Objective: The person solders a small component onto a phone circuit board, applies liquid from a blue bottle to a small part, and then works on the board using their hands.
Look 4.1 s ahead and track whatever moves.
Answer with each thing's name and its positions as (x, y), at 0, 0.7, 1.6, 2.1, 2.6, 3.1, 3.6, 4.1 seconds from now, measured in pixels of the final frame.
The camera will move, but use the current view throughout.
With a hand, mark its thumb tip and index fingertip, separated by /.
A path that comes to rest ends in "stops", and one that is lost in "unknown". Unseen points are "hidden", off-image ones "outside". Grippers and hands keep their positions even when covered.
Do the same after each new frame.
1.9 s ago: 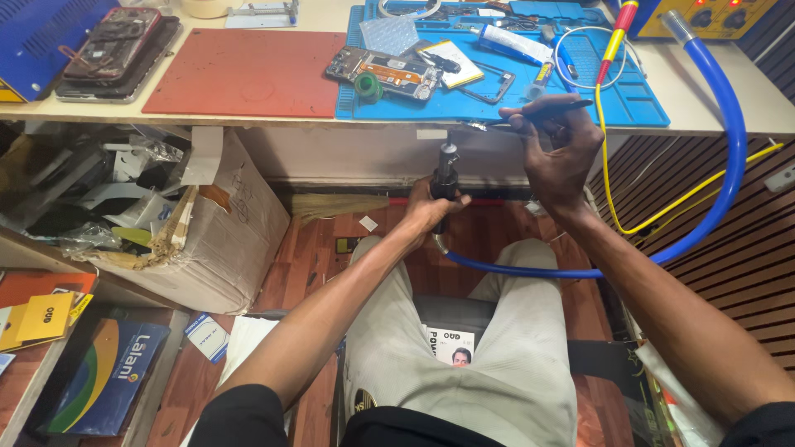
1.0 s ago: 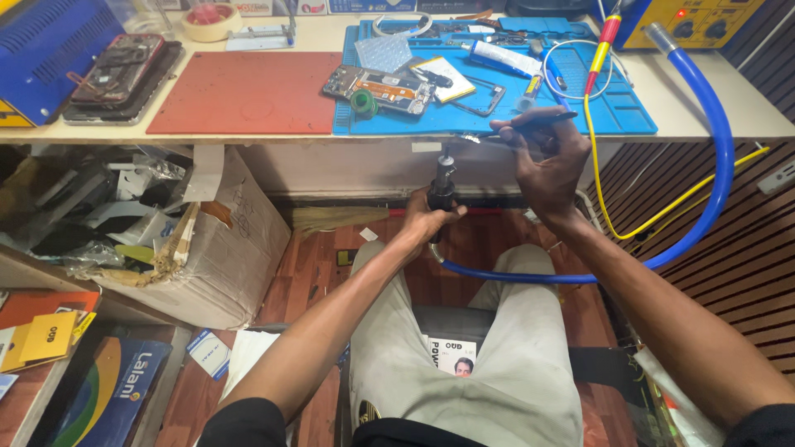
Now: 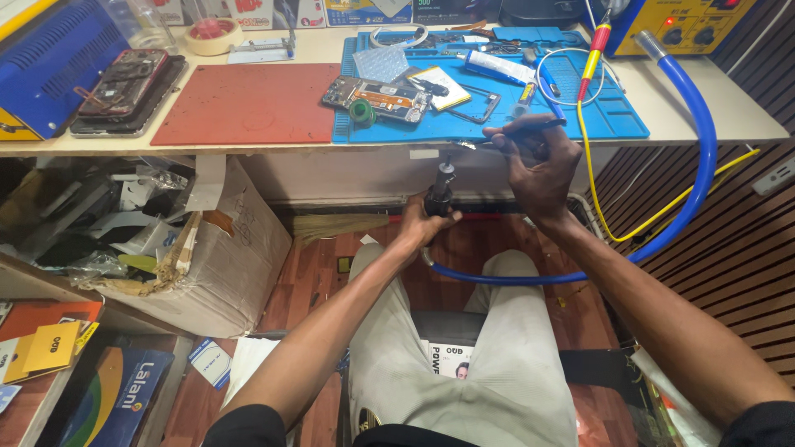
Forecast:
black hot air gun with blue hose: (441, 194) (437, 193) (437, 195) (436, 192) (436, 192) (445, 181) (466, 172) (465, 170)
black tweezers: (519, 129) (520, 132) (521, 133) (520, 132) (530, 129) (551, 116) stops
left hand: (460, 218)/(448, 212) (460, 216)/(447, 207) (459, 217)/(446, 210) (457, 214)/(444, 208) (460, 215)/(447, 208) (472, 195)/(461, 196) (485, 194)/(475, 176) (487, 183)/(480, 180)
right hand: (496, 134)/(508, 127) (496, 136)/(507, 129) (496, 135)/(509, 130) (496, 136)/(509, 129) (504, 131)/(517, 121) (526, 107)/(527, 96) (529, 109)/(537, 107) (557, 86)/(550, 77)

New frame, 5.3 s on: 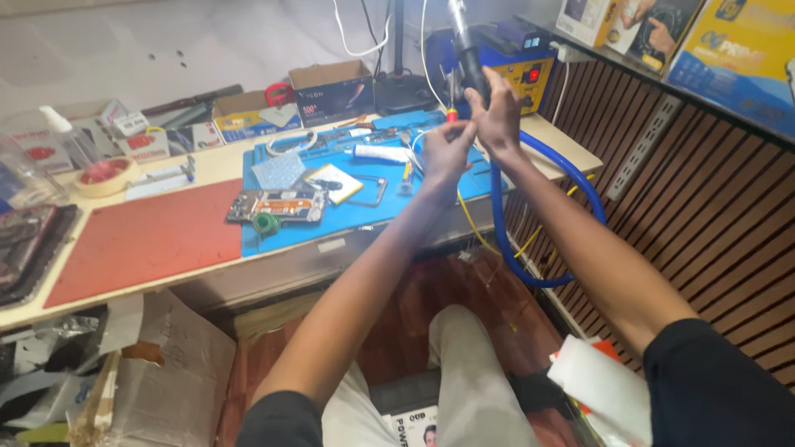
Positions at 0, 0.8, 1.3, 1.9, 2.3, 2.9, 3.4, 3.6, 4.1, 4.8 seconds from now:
black hot air gun with blue hose: (471, 65) (471, 68) (453, 70) (450, 72) (452, 99) stops
red and yellow soldering iron: (452, 118) (458, 135) (442, 116) (448, 118) (421, 155) stops
flux syringe with yellowish tip: (406, 179) (406, 179) (406, 179) (406, 179) (406, 179) (406, 179) (406, 179) (413, 178) (409, 152) (379, 194)
left hand: (476, 127)/(472, 128) (474, 128)/(453, 128) (454, 113)/(422, 107) (458, 111)/(431, 106) (435, 151)/(407, 132) (425, 173)/(411, 171) (335, 181)/(329, 173) (347, 200)/(340, 192) (353, 232)/(349, 225) (343, 229)/(348, 220)
right hand: (469, 90)/(488, 65) (472, 94)/(487, 62) (454, 97)/(467, 78) (473, 96)/(471, 92) (501, 137)/(489, 144) (363, 106)/(356, 90) (410, 170)/(385, 159) (418, 182)/(400, 177) (404, 157)/(412, 141) (379, 226)/(371, 223)

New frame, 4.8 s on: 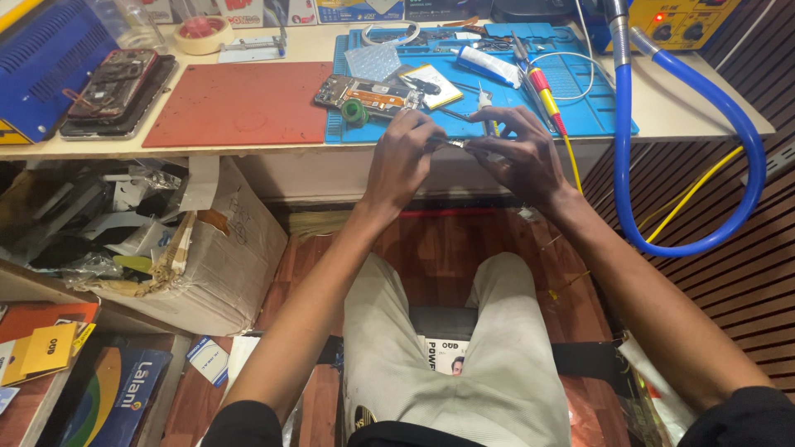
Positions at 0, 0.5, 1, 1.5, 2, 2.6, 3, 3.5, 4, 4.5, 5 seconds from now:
flux syringe with yellowish tip: (487, 112) (533, 93) (514, 104) (514, 108) (514, 107) (508, 112) (505, 113) (507, 113) (512, 107) (501, 92) (504, 106)
left hand: (432, 144)/(442, 135) (463, 174)/(440, 139) (455, 166)/(439, 136) (447, 166)/(440, 139) (467, 162)/(440, 136) (456, 168)/(440, 135) (455, 168)/(441, 136) (453, 168)/(440, 135) (459, 159)/(437, 137) stops
right hand: (473, 150)/(466, 144) (524, 88)/(565, 61) (510, 95)/(534, 87) (491, 118)/(524, 95) (492, 116)/(515, 100) (491, 118)/(511, 104) (490, 120)/(509, 108) (490, 118)/(509, 107) (494, 113)/(515, 98) (507, 108)/(510, 104) (542, 98)/(559, 85)

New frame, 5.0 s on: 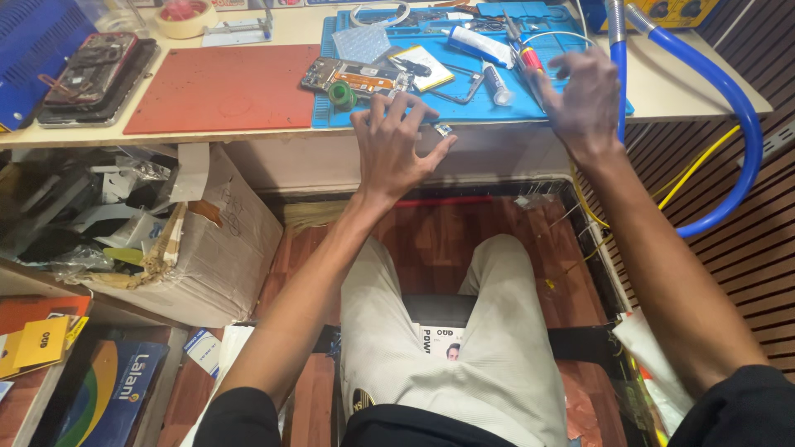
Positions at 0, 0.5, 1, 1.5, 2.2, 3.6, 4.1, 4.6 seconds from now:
red and yellow soldering iron: (530, 61) (546, 26) (464, 90) (451, 86) (543, 58) (555, 56) (543, 69) (533, 68)
left hand: (455, 140)/(433, 119) (451, 118)/(435, 93) (465, 98)/(465, 77) (444, 94)/(446, 78) (438, 141)/(421, 111) (448, 149)/(434, 114) (424, 129)/(440, 116) (428, 125)/(437, 118)
right hand: (535, 77)/(553, 62) (561, 58)/(566, 43) (490, 92)/(484, 70) (478, 94)/(477, 70) (579, 43)/(572, 32) (599, 29)/(585, 29) (602, 26)/(585, 19) (577, 30)/(574, 30)

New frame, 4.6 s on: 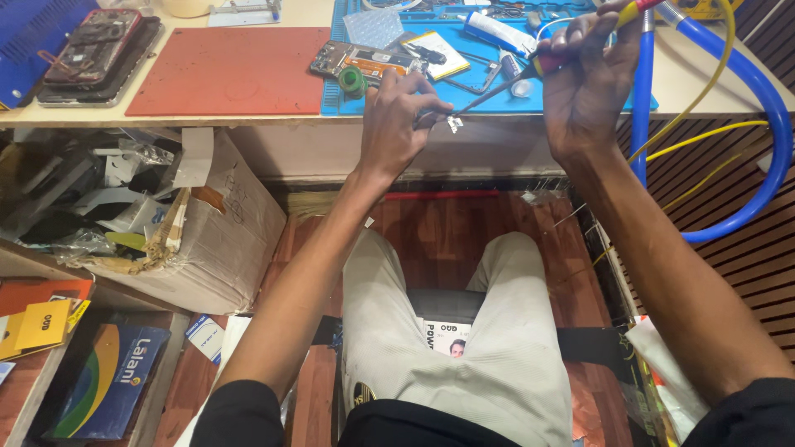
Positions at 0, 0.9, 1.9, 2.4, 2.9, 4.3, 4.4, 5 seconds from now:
left hand: (440, 117)/(450, 110) (441, 118)/(450, 113) (415, 123)/(447, 112) stops

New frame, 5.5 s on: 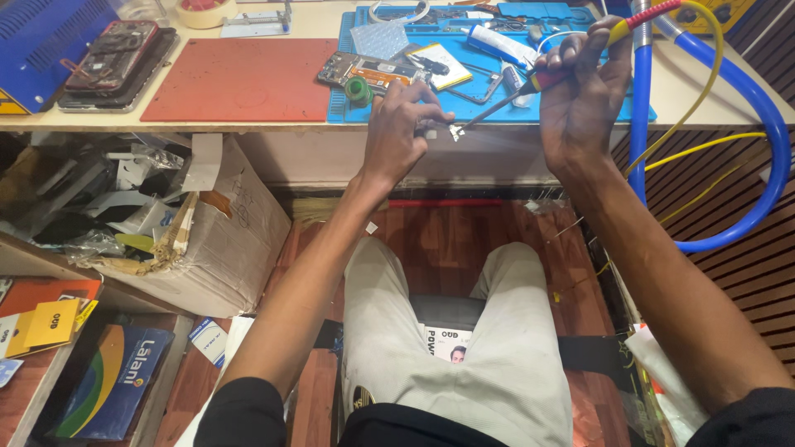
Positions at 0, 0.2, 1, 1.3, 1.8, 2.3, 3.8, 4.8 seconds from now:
right hand: (598, 36)/(593, 35) (600, 34)/(596, 31) (580, 36)/(593, 28) (595, 35)/(590, 30) (597, 35)/(590, 34) (596, 34)/(589, 37) (592, 39)/(588, 34) (592, 41)/(588, 33)

